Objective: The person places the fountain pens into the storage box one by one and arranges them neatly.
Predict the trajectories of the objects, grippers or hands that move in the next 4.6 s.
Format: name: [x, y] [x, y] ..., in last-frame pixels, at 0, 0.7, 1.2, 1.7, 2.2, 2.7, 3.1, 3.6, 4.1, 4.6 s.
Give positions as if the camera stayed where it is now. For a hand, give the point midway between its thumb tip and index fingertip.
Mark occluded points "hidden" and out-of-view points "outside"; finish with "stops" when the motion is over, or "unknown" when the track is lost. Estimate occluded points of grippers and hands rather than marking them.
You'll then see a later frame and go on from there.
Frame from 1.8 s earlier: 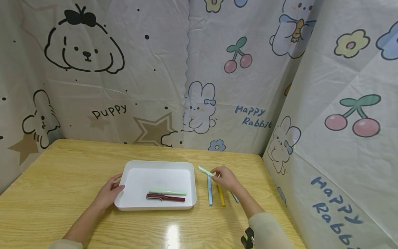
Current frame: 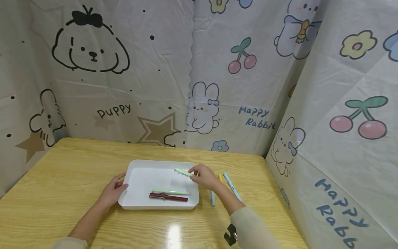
light green fountain pen: [185, 173] [173, 177] [167, 180] [165, 181] [166, 182] [166, 183] [165, 184] [164, 185] [164, 186] [171, 187]
right hand: [189, 174] [177, 177] [172, 179] [171, 181] [172, 182] [172, 182] [171, 183] [171, 184] [170, 185] [171, 181]

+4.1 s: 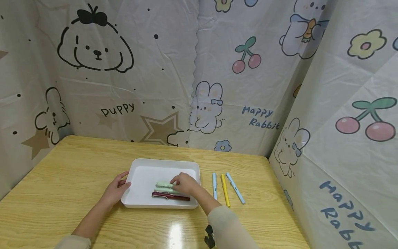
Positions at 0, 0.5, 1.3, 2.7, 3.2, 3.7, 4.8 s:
right hand: [172, 184] [173, 181] [180, 173] [206, 167] [216, 169] [227, 173] [232, 181]

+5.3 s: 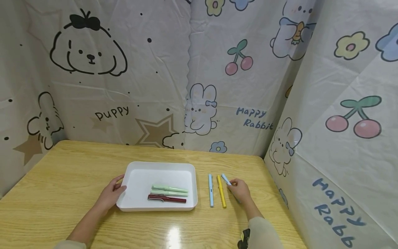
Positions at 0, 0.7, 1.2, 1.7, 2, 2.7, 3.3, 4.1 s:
light blue fountain pen: [228, 181] [229, 180] [229, 178] [224, 176] [221, 175] [212, 175] [204, 175] [190, 174]
right hand: [228, 182] [230, 182] [229, 180] [226, 178] [223, 177] [214, 177] [206, 176] [193, 176]

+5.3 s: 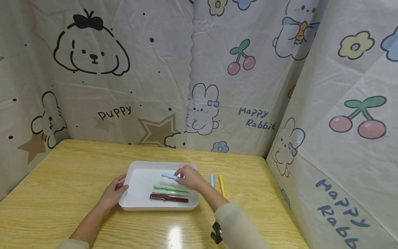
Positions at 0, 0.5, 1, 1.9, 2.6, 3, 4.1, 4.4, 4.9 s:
light blue fountain pen: [172, 177] [168, 179] [168, 180] [167, 181] [167, 183] [175, 184] stops
right hand: [176, 177] [172, 179] [172, 180] [172, 181] [171, 182] [172, 180] [182, 172] [188, 170] [198, 170]

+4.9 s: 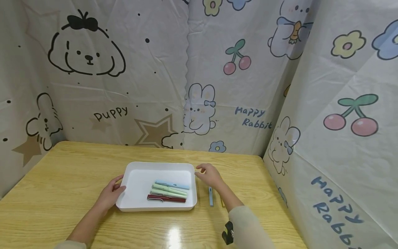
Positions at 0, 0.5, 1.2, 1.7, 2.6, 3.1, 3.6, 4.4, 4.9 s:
yellow fountain pen: [223, 203] [223, 203] [223, 203] [219, 189] [216, 179] [217, 176] [210, 171] [190, 168] [181, 166]
right hand: [196, 170] [205, 169] [218, 174] [219, 179] [219, 181] [220, 179] [215, 173] [198, 171] [188, 169]

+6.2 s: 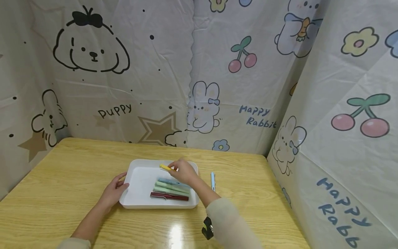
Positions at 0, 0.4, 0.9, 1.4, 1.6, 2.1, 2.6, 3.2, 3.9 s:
yellow fountain pen: [167, 168] [166, 169] [167, 173] [168, 174] [168, 174] [167, 177] [165, 178] [164, 178] [169, 180]
right hand: [169, 168] [169, 171] [170, 173] [171, 174] [171, 174] [170, 176] [168, 177] [168, 175] [171, 171]

